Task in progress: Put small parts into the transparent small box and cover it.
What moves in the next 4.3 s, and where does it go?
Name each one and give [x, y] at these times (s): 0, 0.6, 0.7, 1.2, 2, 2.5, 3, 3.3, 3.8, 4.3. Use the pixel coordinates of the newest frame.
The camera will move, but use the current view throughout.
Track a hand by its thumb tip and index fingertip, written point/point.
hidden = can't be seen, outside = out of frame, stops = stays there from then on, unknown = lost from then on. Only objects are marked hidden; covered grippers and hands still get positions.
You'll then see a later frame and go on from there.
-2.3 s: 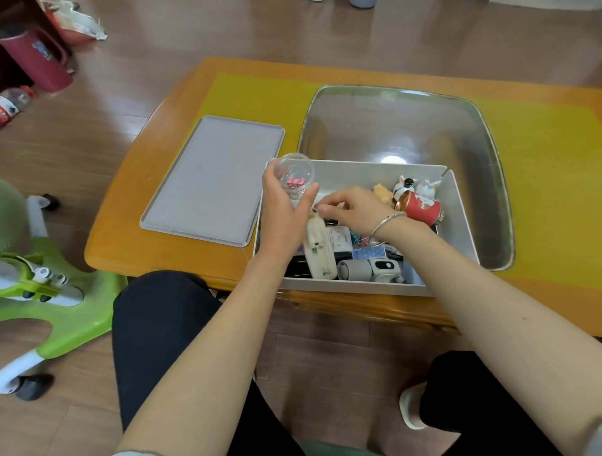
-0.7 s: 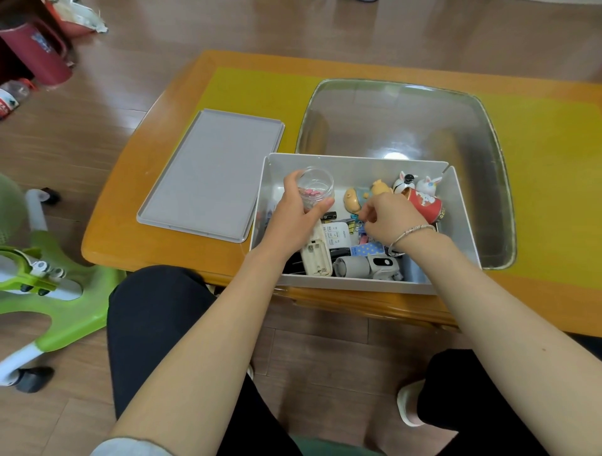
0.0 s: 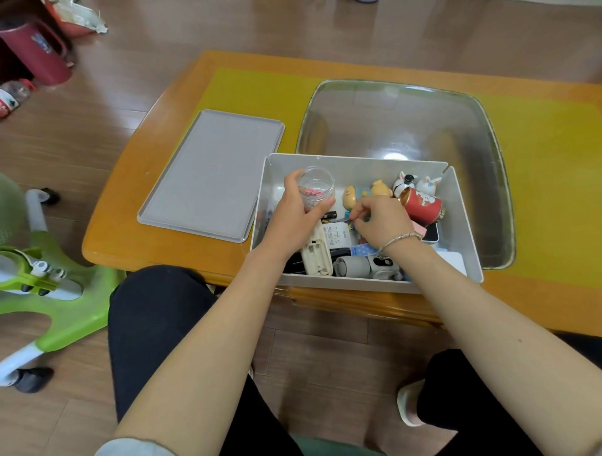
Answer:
small clear round container: [315, 187] [316, 187] [316, 187] [315, 186] [322, 194] [326, 199] [309, 182] [308, 184] [302, 176] [311, 173]
yellow binder clip: hidden hidden hidden [351, 205] [321, 194] [318, 200] [307, 194] [300, 190] [301, 185] [306, 182]
teal binder clip: hidden hidden hidden hidden [362, 189] [345, 194] [315, 179] [312, 181] [309, 171] [321, 180]
bunch of blue binder clips: hidden hidden hidden hidden hidden hidden [360, 227] [360, 227] [366, 209] [369, 227]
left hand: [330, 198]/[306, 169] [331, 199]/[307, 170] [331, 198]/[307, 171] [330, 200]/[307, 168] [338, 200]/[317, 180] [335, 218]/[324, 174] [327, 187]/[302, 178] [318, 203]/[300, 166] [321, 186]/[296, 167] [329, 190]/[304, 159]
right hand: [360, 218]/[351, 219] [350, 226]/[344, 216] [350, 228]/[347, 222] [358, 207]/[354, 203] [348, 185]/[347, 177] [339, 197]/[349, 180] [384, 188]/[382, 180] [365, 211]/[364, 205] [377, 198]/[373, 201] [371, 218]/[377, 219]

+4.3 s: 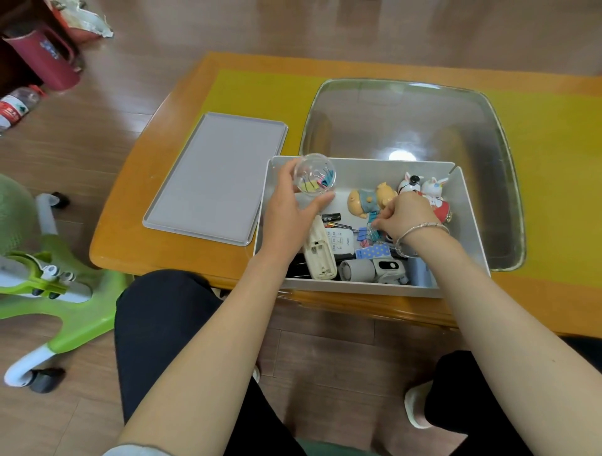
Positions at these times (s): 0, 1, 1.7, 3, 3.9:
small clear round container: [314, 176] [329, 198] [330, 199] [308, 184] [314, 184]
teal binder clip: [324, 182] [335, 200] hidden hidden hidden
bunch of blue binder clips: [373, 228] [356, 205] [357, 203] [308, 183] [313, 183]
pink binder clip: hidden [366, 243] [366, 243] [366, 243] [384, 217]
left hand: [332, 192]/[307, 162] [346, 215]/[326, 173] [348, 214]/[327, 181] [327, 197]/[301, 168] [328, 200]/[309, 165]
right hand: [376, 220]/[381, 220] [361, 189]/[361, 193] [361, 190]/[365, 185] [391, 212]/[387, 209] [393, 202]/[391, 210]

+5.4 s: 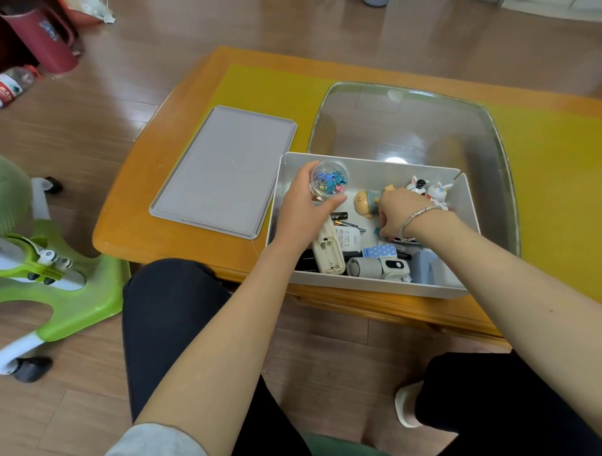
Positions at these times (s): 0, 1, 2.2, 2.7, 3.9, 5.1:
small clear round container: [329, 180] [336, 190] [321, 179] [305, 177] [264, 185] [323, 201]
red bottle with gold cap: [446, 213] [446, 213] hidden [429, 211] hidden [429, 248]
cream remote control: [328, 249] [328, 249] [328, 249] [330, 244] [311, 232] [311, 232]
bunch of blue binder clips: [329, 180] [336, 188] [318, 177] [301, 177] hidden hidden
pink binder clip: hidden [349, 186] [332, 180] [320, 178] [278, 182] [335, 201]
left hand: [345, 195]/[322, 164] [352, 204]/[334, 177] [337, 192]/[316, 164] [330, 191]/[296, 154] [277, 172]/[268, 164] [336, 183]/[329, 178]
right hand: [386, 233]/[390, 225] [347, 184]/[344, 173] [414, 197]/[399, 197] [431, 216]/[421, 214] [389, 195]/[375, 194] [431, 233]/[427, 236]

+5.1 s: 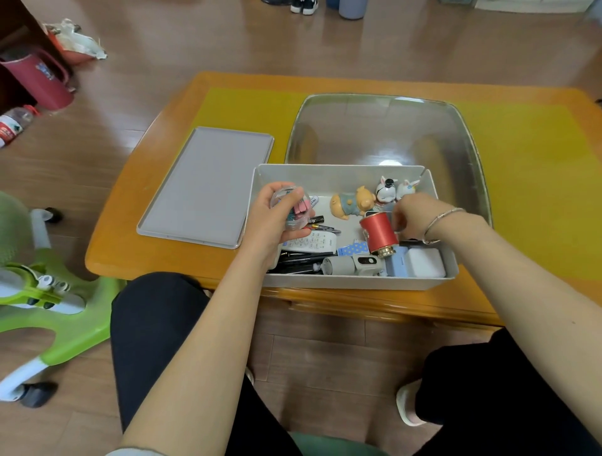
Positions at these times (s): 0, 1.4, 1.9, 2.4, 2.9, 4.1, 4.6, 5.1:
small clear round container: [292, 207] [334, 202] [340, 203] [339, 204] [346, 197] [342, 199] [321, 196] [325, 198]
round translucent lid: hidden [335, 199] [340, 200] [339, 201] [346, 194] [343, 197] [329, 194] [333, 198]
pink binder clip: [301, 206] [341, 203] [348, 202] [347, 201] [353, 193] [342, 188] hidden hidden
left hand: [301, 189]/[296, 185] [328, 191]/[334, 201] [334, 191]/[342, 209] [335, 193]/[340, 209] [332, 190]/[341, 207] [332, 187]/[337, 203] [327, 192]/[329, 204] [312, 166]/[328, 184]
right hand: [402, 229]/[399, 232] [341, 185]/[339, 185] [347, 184]/[344, 206] [348, 182]/[345, 208] [354, 176]/[343, 198] [350, 182]/[338, 184] [324, 219]/[326, 171] [326, 225]/[326, 176]

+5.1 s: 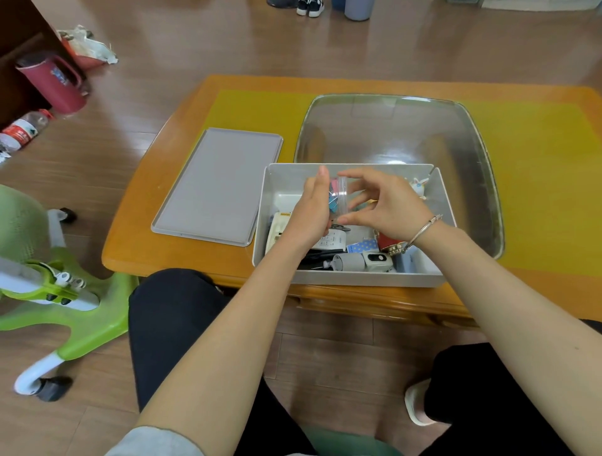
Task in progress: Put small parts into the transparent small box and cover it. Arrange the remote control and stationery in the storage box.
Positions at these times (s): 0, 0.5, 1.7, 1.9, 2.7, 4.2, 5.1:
small clear round container: [336, 196] [343, 196] [348, 175] [338, 180] [317, 198] [325, 196] [288, 197]
round translucent lid: [343, 196] [350, 195] [348, 173] [338, 177] [317, 195] [325, 193] [288, 195]
red bottle with gold cap: [390, 243] [390, 243] [390, 243] [390, 243] [390, 243] [381, 193] [330, 185]
left hand: [323, 164]/[338, 182] [331, 170]/[343, 183] [339, 220]/[326, 204] [334, 225]/[322, 210] [326, 229]/[309, 213] [339, 227]/[327, 192] [324, 227]/[300, 191]
right hand: [337, 222]/[337, 173] [343, 195]/[338, 191] [351, 163]/[350, 181] [340, 168]/[342, 183] [344, 190]/[330, 187] [370, 189]/[381, 177] [330, 195]/[330, 168]

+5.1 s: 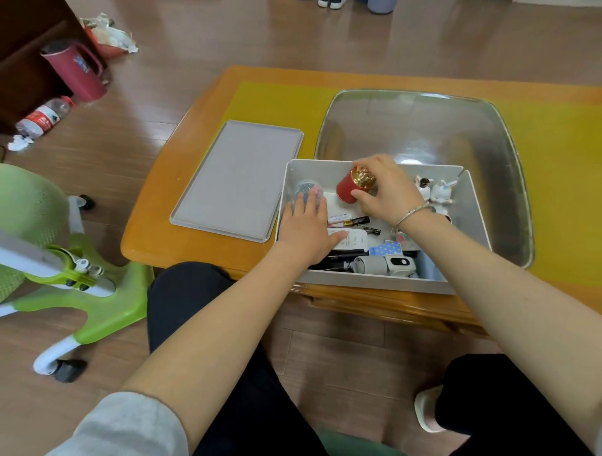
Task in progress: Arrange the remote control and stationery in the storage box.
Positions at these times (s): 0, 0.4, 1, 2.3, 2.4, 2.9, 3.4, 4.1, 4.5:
red bottle with gold cap: [356, 184] [348, 194] [347, 199] [347, 199] [347, 199] [346, 192] [350, 194] stops
pink and green eraser: [406, 240] [406, 240] [408, 237] [330, 189] [330, 195] stops
left hand: [345, 227]/[321, 189] [343, 229]/[321, 190] [345, 241]/[334, 216] [345, 226]/[321, 196] [345, 227]/[320, 198] [350, 228]/[331, 201] [355, 226]/[332, 198] [357, 232]/[332, 206] [349, 232]/[332, 207]
right hand: [353, 194]/[354, 166] [353, 205]/[344, 175] [406, 231]/[392, 225] [329, 183]/[333, 173] [328, 189]/[331, 180] [341, 198]/[339, 174] [352, 198]/[343, 176] [356, 200]/[354, 174] [382, 210]/[376, 199]

